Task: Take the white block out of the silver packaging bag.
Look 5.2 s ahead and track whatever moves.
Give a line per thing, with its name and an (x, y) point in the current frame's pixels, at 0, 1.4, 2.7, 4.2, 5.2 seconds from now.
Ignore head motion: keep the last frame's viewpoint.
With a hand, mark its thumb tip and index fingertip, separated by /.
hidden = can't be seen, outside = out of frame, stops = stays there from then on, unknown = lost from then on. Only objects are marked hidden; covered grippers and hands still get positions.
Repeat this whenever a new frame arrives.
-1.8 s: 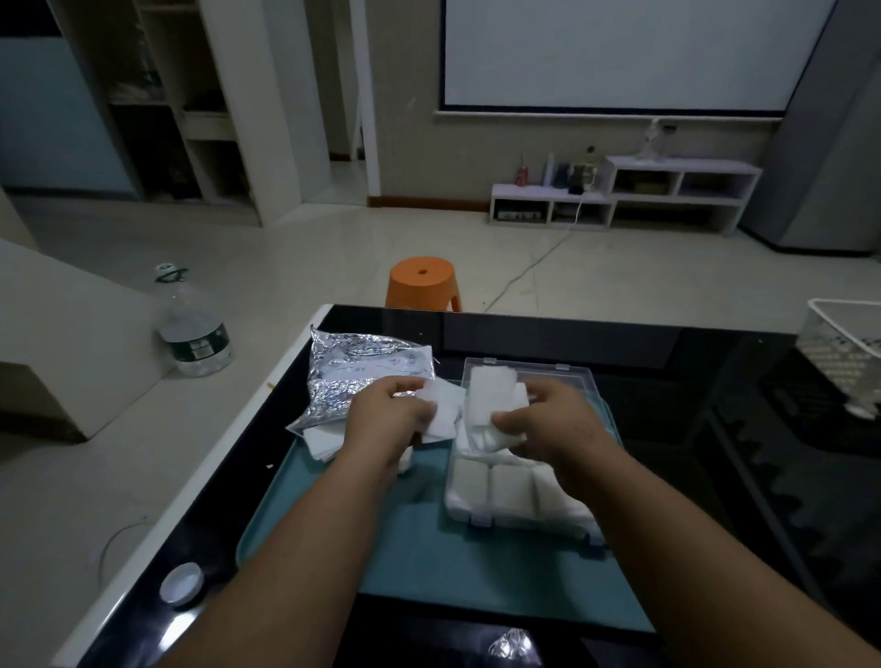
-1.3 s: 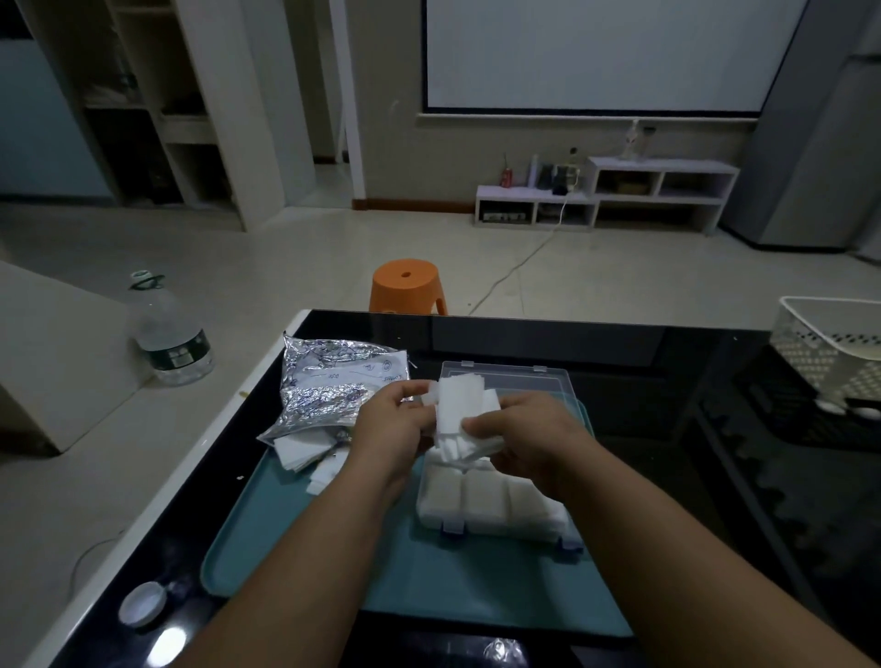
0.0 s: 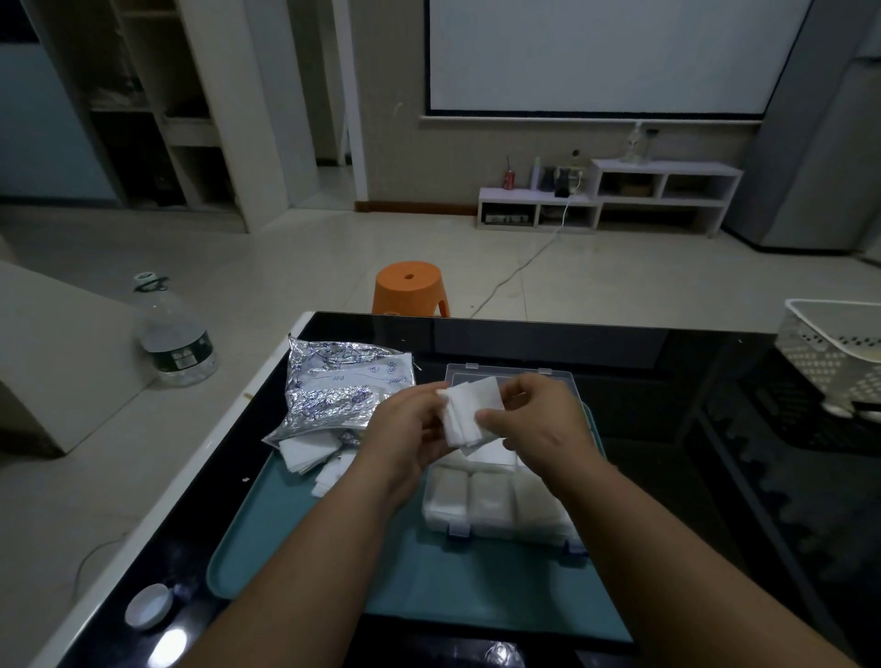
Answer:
thick stack of white pads: (471, 412) (453, 403) (451, 424) (519, 426) (589, 502)
left hand: (446, 405)/(457, 392) (427, 368)/(457, 385) (484, 441)/(480, 384) (514, 434)/(499, 412) (572, 489)/(578, 483)
right hand: (476, 410)/(488, 399) (477, 416)/(491, 399) (442, 472)/(436, 346) (537, 425)/(548, 418) (600, 499)/(596, 494)

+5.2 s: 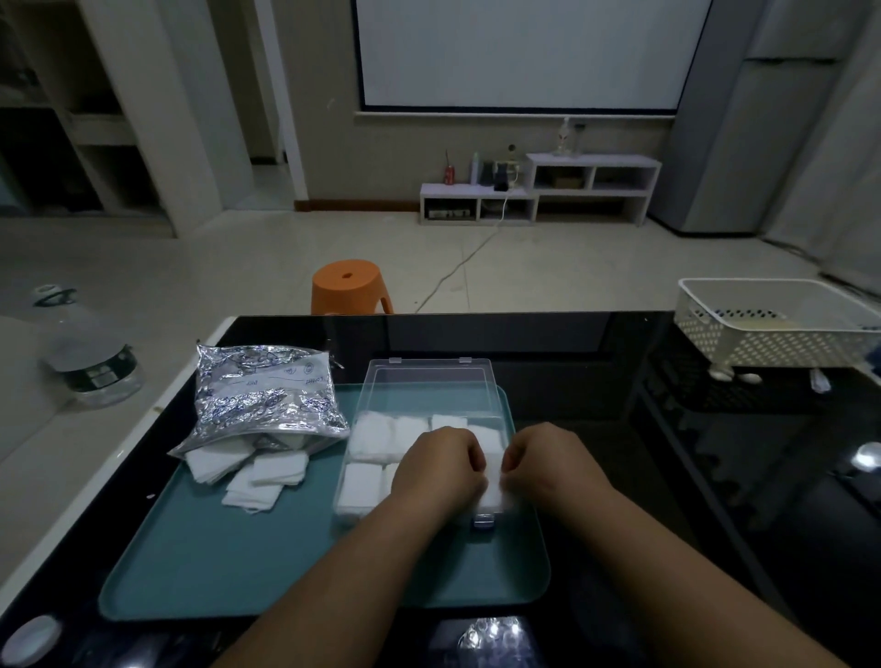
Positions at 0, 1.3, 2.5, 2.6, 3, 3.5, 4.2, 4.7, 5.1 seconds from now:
thick stack of white pads: (493, 479) (478, 496) hidden hidden hidden hidden hidden hidden hidden
stack of white pads: (266, 478) (266, 478) (295, 468) (294, 469) (305, 430) (334, 423) (354, 414) (354, 417) (346, 409)
left hand: (479, 469)/(485, 463) (413, 424)/(436, 415) (276, 485)/(300, 449) (277, 475)/(305, 441) (288, 445)/(292, 415) (325, 442)/(344, 416) (352, 438)/(353, 416) (333, 435)/(353, 416) (336, 427)/(337, 410)
right hand: (504, 475)/(500, 471) (460, 426)/(454, 416) (354, 433)/(339, 426) (356, 433)/(342, 423) (359, 420)/(348, 415) (349, 401)/(348, 411) (374, 412)/(371, 411) (379, 405)/(373, 410) (366, 397)/(371, 388)

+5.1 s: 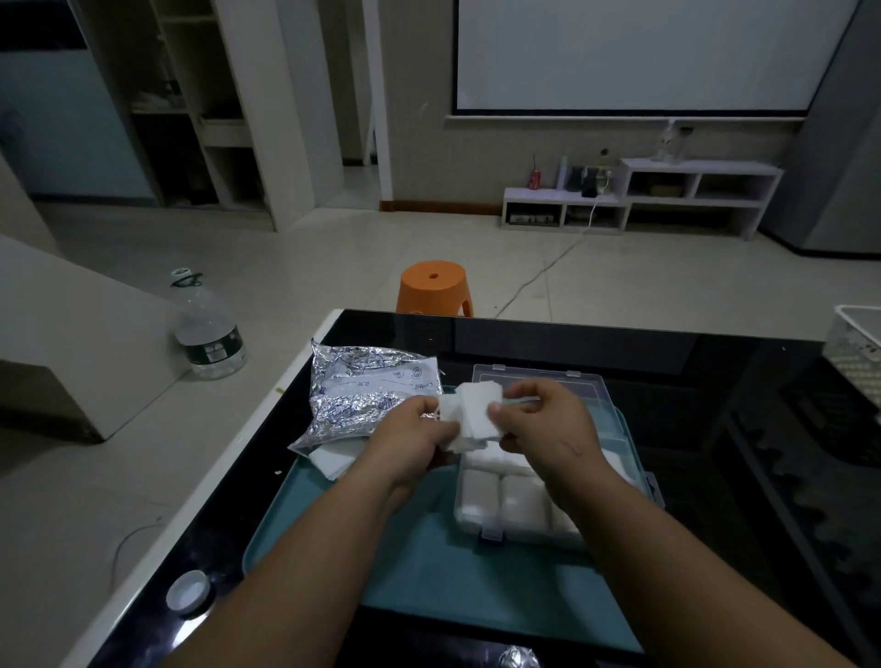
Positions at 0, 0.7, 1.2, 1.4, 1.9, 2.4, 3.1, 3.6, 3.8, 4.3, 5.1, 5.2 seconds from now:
stack of white pads: (472, 415) (480, 441) (483, 496) stops
stack of white pads: (335, 459) (335, 459) (335, 459) (335, 459) (335, 459) hidden hidden hidden (407, 444) (455, 424) (474, 426) (475, 426)
left hand: (457, 430)/(459, 413) (470, 443)/(458, 425) (473, 484)/(477, 470) (480, 499)/(478, 468) (481, 494)/(478, 468) (362, 474)/(368, 463) (350, 473)/(348, 448) (365, 438)/(374, 431) (382, 440)/(389, 434) (449, 435)/(430, 416) (450, 445)/(452, 416) (459, 430)/(453, 412)
right hand: (496, 404)/(501, 396) (495, 445)/(499, 439) (498, 488)/(494, 486) (492, 498)/(482, 479) (490, 486)/(489, 474) (467, 454)/(451, 453) (464, 453)/(447, 454) (465, 445)/(452, 449) (471, 442)/(460, 442) (477, 420)/(483, 414) (482, 407)/(492, 403) (483, 405)/(493, 401)

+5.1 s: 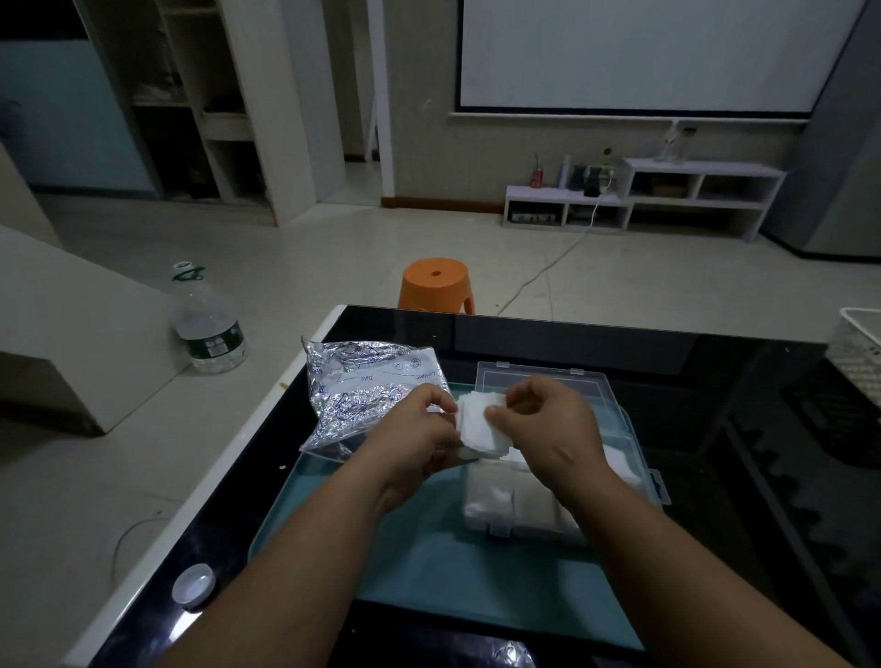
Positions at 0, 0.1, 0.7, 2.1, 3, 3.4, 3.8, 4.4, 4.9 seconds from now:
stack of white pads: (482, 423) (483, 423) (500, 415) (537, 499) (546, 502) stops
left hand: (456, 441)/(459, 413) (466, 427)/(461, 409) (489, 409)/(470, 405) (534, 505)/(530, 468) (510, 457)/(509, 441) (428, 413)/(428, 403) (344, 412)/(344, 401) (319, 407)/(314, 386) (333, 374)/(330, 370)
right hand: (489, 404)/(500, 401) (491, 402)/(501, 398) (512, 418)/(523, 413) (545, 508)/(547, 482) (535, 462)/(531, 450) (475, 424)/(466, 421) (431, 407)/(427, 394) (424, 384)/(431, 391) (412, 386)/(424, 374)

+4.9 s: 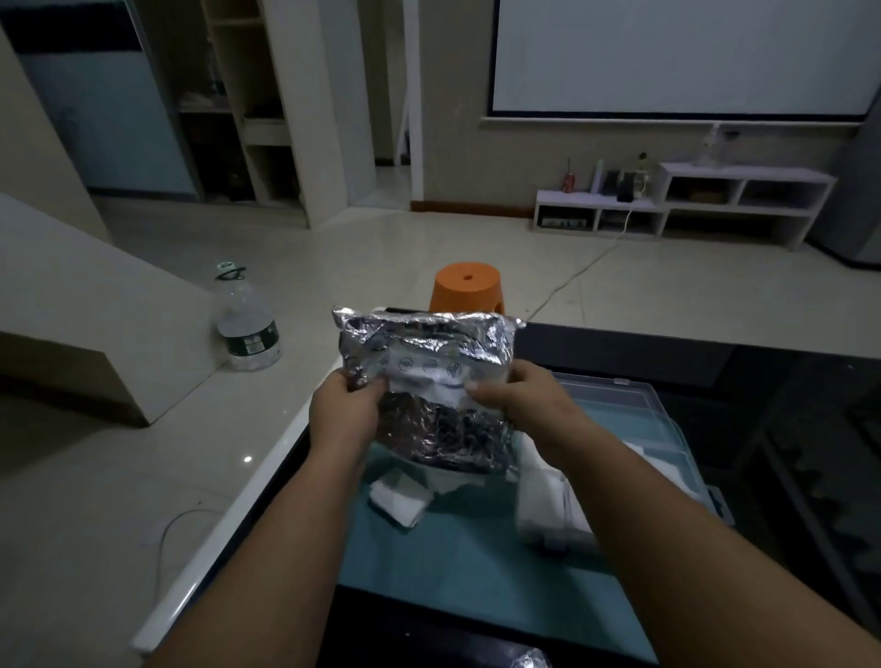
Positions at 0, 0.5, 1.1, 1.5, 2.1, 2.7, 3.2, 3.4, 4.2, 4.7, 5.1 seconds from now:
silver packaging bag: (434, 388) (439, 359) (436, 376) (440, 386) stops
loose stack of white pads: (449, 479) (449, 479) (449, 479) (449, 479) (456, 481) (477, 445) (591, 470) (626, 450) (612, 421) (603, 428) (591, 442)
white rectangular pad block: (401, 496) (401, 496) (401, 496) (401, 496) (407, 504) (428, 476) (451, 493) hidden hidden hidden hidden
left hand: (385, 376)/(383, 372) (385, 408)/(379, 385) (400, 422)/(406, 396) (389, 426)/(407, 422) (386, 498)/(404, 476) (410, 471)/(426, 451) (467, 447)/(457, 438) (556, 404)/(552, 424) (556, 419)/(551, 416) (557, 419)/(564, 420) (539, 451)/(547, 433)
right hand: (466, 391)/(476, 379) (486, 391)/(489, 391) (502, 416)/(484, 400) (480, 429)/(475, 433) (464, 473)/(473, 450) (486, 431)/(468, 411) (571, 460)/(587, 423) (596, 438)/(613, 412) (610, 401)/(604, 399) (578, 411)/(596, 416) (570, 445)/(573, 426)

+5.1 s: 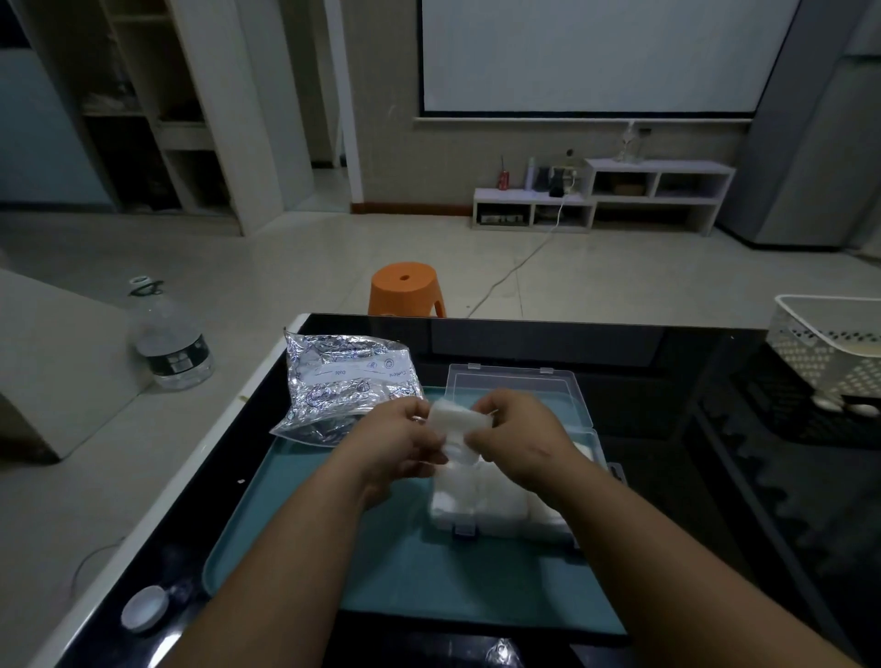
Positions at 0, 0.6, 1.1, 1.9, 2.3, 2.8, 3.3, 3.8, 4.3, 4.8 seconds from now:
loose stack of white pads: (457, 428) (447, 454) (483, 426) (579, 445) (577, 455) (576, 457) hidden hidden hidden hidden
white rectangular pad block: hidden (354, 487) (354, 487) (354, 487) (354, 487) (354, 487) (354, 487) (354, 487) (369, 486) (393, 453)
left hand: (439, 443)/(446, 425) (425, 415)/(434, 409) (467, 432)/(462, 411) (564, 439)/(566, 428) (569, 450)/(569, 440) (563, 449)/(559, 443) (501, 419)/(518, 409) (367, 439)/(395, 428) (350, 502)/(346, 476) (395, 450)/(389, 432)
right hand: (467, 433)/(467, 415) (440, 464)/(455, 440) (489, 415)/(512, 399) (594, 431)/(585, 430) (596, 440)/(589, 438) (587, 435)/(588, 428) (545, 422)/(532, 404) (476, 431)/(463, 413) (466, 432)/(448, 414) (476, 426)/(466, 405)

